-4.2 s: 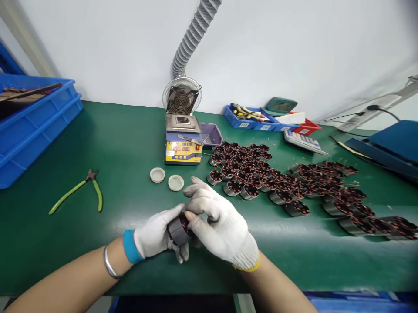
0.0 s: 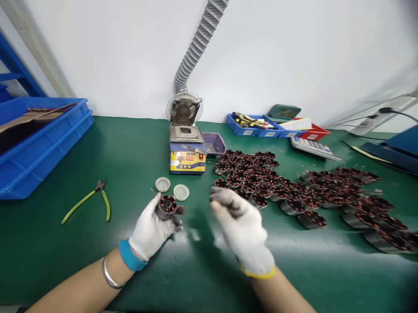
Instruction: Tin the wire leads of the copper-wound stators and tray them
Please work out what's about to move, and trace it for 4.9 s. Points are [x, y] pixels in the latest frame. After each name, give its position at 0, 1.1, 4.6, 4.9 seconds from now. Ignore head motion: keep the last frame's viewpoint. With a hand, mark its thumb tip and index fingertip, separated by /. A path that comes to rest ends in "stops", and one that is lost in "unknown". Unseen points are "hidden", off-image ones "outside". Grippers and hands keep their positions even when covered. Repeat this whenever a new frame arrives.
right hand: [210, 201]/[211, 199] [192, 200]/[191, 188] outside [242, 222]/[246, 194]

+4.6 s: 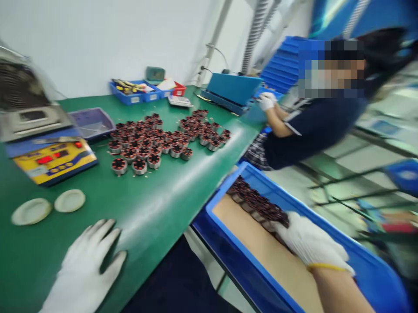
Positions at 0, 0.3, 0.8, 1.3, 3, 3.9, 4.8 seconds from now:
copper-wound stator: [120, 166] [120, 166] [96, 220] [69, 247] [58, 268] [95, 272] [91, 283]
left hand: [119, 250]/[116, 232] [114, 253]/[116, 233] [59, 235]/[83, 231] [37, 248]/[61, 252] unknown
right hand: [255, 206]/[261, 201] [139, 192]/[129, 166] [93, 222]/[74, 206] [65, 267]/[56, 265] outside/[1, 301] [65, 249]/[74, 252] [25, 302]/outside

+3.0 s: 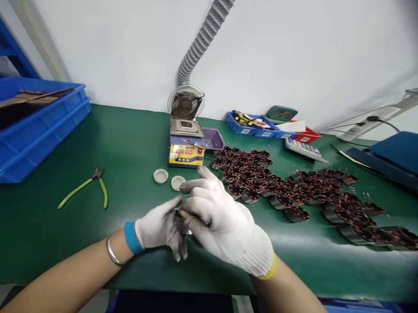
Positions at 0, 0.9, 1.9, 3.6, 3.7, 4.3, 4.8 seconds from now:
copper-wound stator: [182, 221] [188, 243] [191, 249] [187, 247] [186, 230] [177, 222] [183, 228]
right hand: [189, 211]/[184, 218] [196, 215]/[197, 220] [197, 229]/[191, 235] [195, 236]/[190, 245] [197, 235]/[192, 242] [223, 202]/[223, 204] [178, 233]/[185, 211]

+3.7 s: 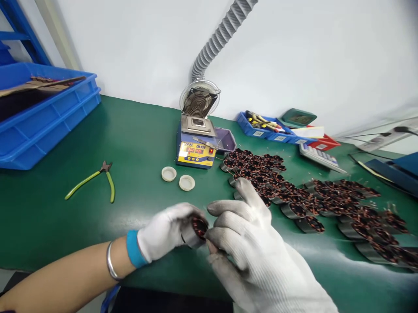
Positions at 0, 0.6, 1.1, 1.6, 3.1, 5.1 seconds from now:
copper-wound stator: [195, 231] [185, 221] [195, 228] [196, 244] [203, 183] [344, 288]
left hand: [193, 205]/[197, 220] [188, 193]/[196, 215] [189, 204]/[199, 200] [194, 201]/[194, 214] [201, 240]/[199, 244] unknown
right hand: [213, 241]/[208, 248] [239, 206]/[238, 208] [187, 234]/[196, 212] [198, 256]/[195, 228] [201, 186]/[195, 174] [326, 286]/[337, 270]

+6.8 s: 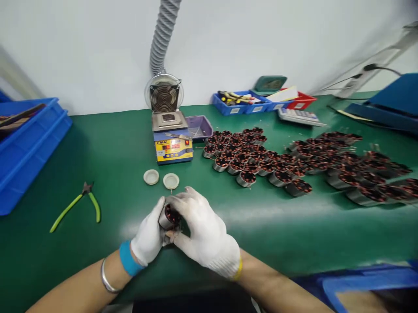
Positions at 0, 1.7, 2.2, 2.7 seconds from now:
copper-wound stator: [170, 217] [160, 220] [160, 221] [169, 209]
right hand: [174, 230]/[169, 204] [150, 205]/[151, 206] [150, 205]/[158, 210] [170, 200]/[170, 207]

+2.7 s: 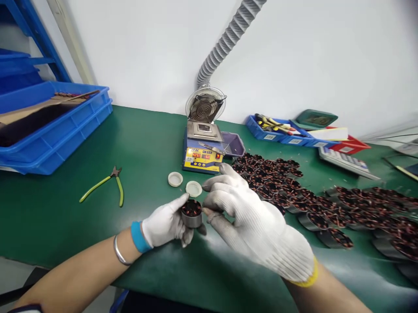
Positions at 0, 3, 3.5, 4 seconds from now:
copper-wound stator: [191, 213] [194, 230] stops
left hand: [189, 193]/[203, 216] [195, 203]/[197, 222] [190, 199]/[197, 208] [203, 211]/[205, 213]
right hand: [210, 205]/[209, 213] [207, 222]/[206, 231] [207, 222]/[205, 228] [233, 210]/[231, 222]

